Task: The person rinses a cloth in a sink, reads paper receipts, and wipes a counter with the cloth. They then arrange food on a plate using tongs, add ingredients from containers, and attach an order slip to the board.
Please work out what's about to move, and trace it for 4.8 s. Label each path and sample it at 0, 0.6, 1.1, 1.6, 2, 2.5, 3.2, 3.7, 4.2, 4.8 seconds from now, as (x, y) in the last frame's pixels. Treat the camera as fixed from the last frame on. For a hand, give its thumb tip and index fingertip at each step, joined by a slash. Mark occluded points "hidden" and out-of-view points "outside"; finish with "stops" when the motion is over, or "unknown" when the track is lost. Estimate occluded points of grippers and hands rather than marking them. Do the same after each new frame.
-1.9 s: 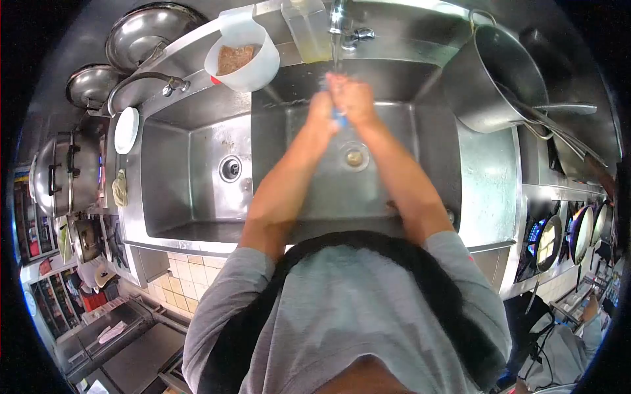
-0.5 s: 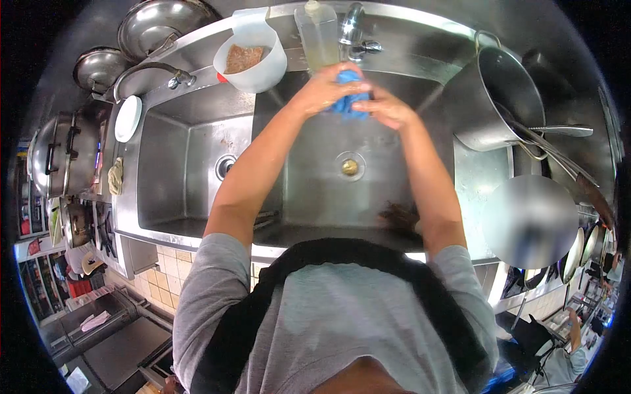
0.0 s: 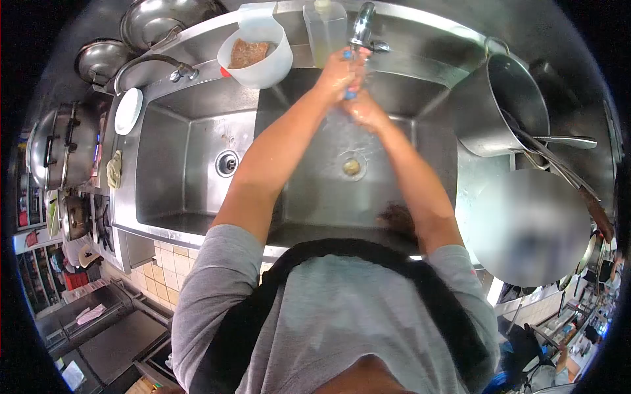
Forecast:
blue cloth: (349, 79) (353, 90) (333, 71) (323, 122) (316, 161) (284, 198) (407, 307) outside outside outside
chrome faucet handle: (380, 46) (380, 46) (380, 46) (380, 46) (380, 46) (373, 49) (391, 62) (391, 62) hidden hidden
left hand: (366, 58)/(371, 56) (372, 74)/(375, 64) (349, 66)/(350, 78) (328, 110)/(329, 120) (307, 124)/(308, 133) (293, 201)/(292, 182) (415, 323)/(433, 311) (423, 383)/(431, 383) (480, 393)/(482, 392) outside
right hand: (335, 104)/(335, 97) (342, 101)/(338, 98) (326, 110)/(331, 112) (331, 153)/(337, 155) (377, 67)/(379, 61) (379, 48)/(372, 67) (398, 311)/(411, 303) outside outside outside

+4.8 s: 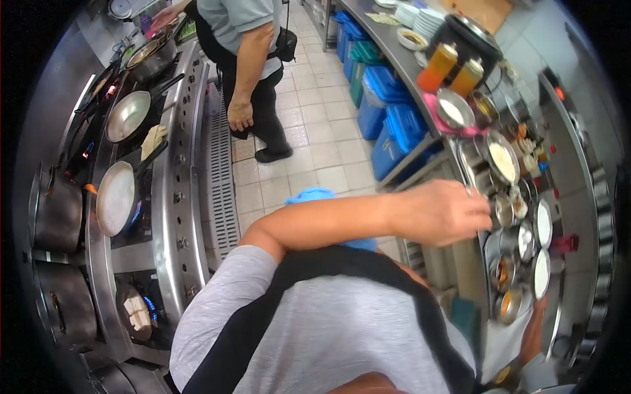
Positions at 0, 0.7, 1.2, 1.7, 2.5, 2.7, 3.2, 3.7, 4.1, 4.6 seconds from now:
blue cloth: (320, 200) (342, 65) (358, 14) outside outside outside outside outside outside outside
left hand: (468, 232)/(477, 223) (368, 56)/(370, 59) (366, 9)/(366, 10) outside outside outside outside outside outside outside
right hand: (351, 209)/(351, 203) (343, 58)/(341, 51) (333, 3)/(333, 0) outside outside outside outside outside outside outside

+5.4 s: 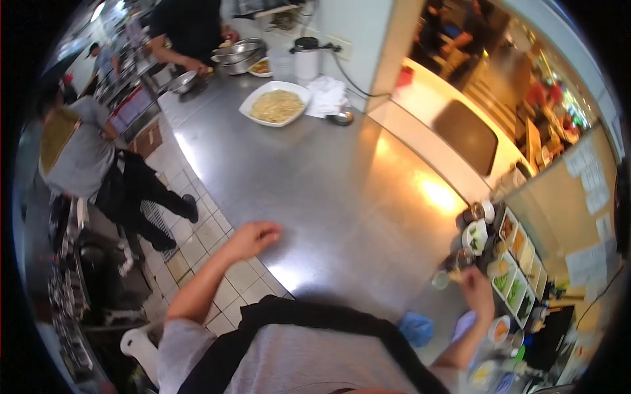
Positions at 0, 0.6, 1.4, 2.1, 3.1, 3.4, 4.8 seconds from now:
wooden clothespins: (456, 277) (468, 300) (474, 300) (474, 300) (474, 300) (474, 300) hidden
white printed order slip: hidden hidden outside (262, 221) (384, 261) (388, 261) (510, 327)
white printed order slip: hidden hidden hidden (326, 193) (404, 292) (423, 315) (512, 341)
left hand: (277, 237)/(279, 230) (245, 2)/outside outside (351, 159)/(369, 167) (378, 255)/(403, 253) (397, 265)/(410, 261) (511, 339)/(514, 324)
right hand: (465, 280)/(468, 278) (442, 311)/(457, 297) (417, 325)/(437, 317) (329, 173)/(331, 158) (406, 303)/(406, 290) (434, 317)/(438, 311) (547, 359)/(548, 354)

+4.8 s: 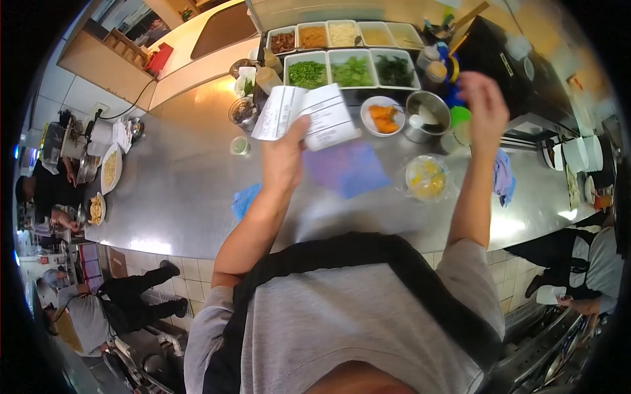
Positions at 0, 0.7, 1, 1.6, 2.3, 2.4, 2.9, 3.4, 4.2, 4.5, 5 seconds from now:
white printed order slip: (276, 113) (257, 138) (262, 141) (284, 126) (296, 118) (296, 117) (276, 107) (283, 106) (269, 102) (252, 152) (248, 158)
white printed order slip: (329, 117) (305, 136) (312, 138) (330, 139) (336, 142) (338, 142) (330, 132) (337, 135) (361, 13) outside outside
left hand: (306, 119)/(295, 101) (290, 131)/(280, 119) (296, 135)/(289, 122) (313, 131)/(304, 114) (323, 126)/(314, 109) (328, 128)/(320, 110) (312, 114)/(303, 92) (321, 120)/(316, 98) (293, 112)/(291, 96) (266, 162)/(264, 151) (262, 166)/(261, 157)
right hand: (467, 82)/(462, 74) (336, 165)/(326, 158) (335, 169)/(326, 159) (473, 80)/(469, 78) (465, 88)/(464, 89) (462, 95)/(460, 95) (467, 97)/(467, 98) (404, 78)/(398, 72) outside outside outside

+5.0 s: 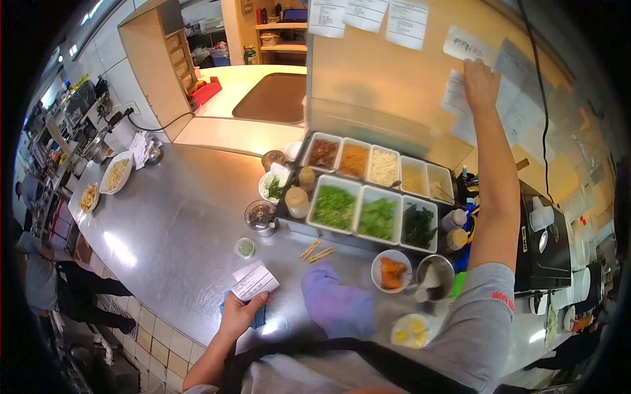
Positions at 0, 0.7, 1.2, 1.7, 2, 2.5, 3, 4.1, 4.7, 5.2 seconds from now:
white printed order slip: (253, 281) (261, 288) (330, 331) outside (452, 393) outside outside (564, 361) (576, 334) (577, 337)
white printed order slip: hidden hidden (320, 362) outside outside outside outside hidden hidden hidden
left hand: (265, 295)/(266, 284) (274, 308)/(275, 295) (309, 370)/(328, 351) outside/(414, 389) outside outside outside (566, 356)/(567, 357) (576, 335)/(575, 338) (578, 334)/(576, 338)
right hand: (472, 67)/(469, 66) (395, 157)/(401, 158) (326, 371)/(329, 365) outside outside outside outside unknown

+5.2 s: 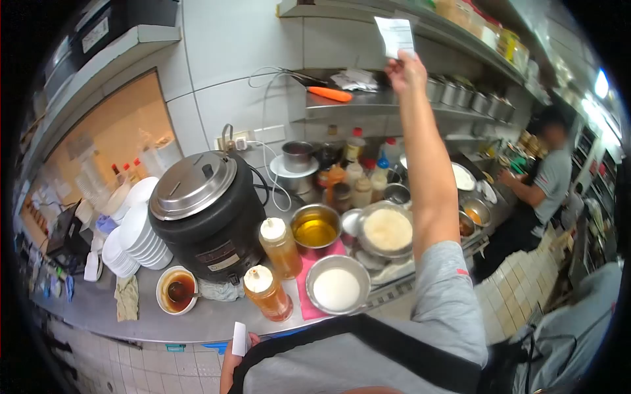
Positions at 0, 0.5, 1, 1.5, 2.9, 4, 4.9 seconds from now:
white printed order slip: (240, 339) (253, 370) outside outside hidden hidden hidden
white printed order slip: (395, 36) (378, 17) hidden hidden hidden hidden hidden
left hand: (244, 331)/(258, 340) (252, 366)/(268, 367) outside unknown
right hand: (399, 51)/(400, 47) (380, 28)/(375, 28) (191, 389)/(162, 392) unknown

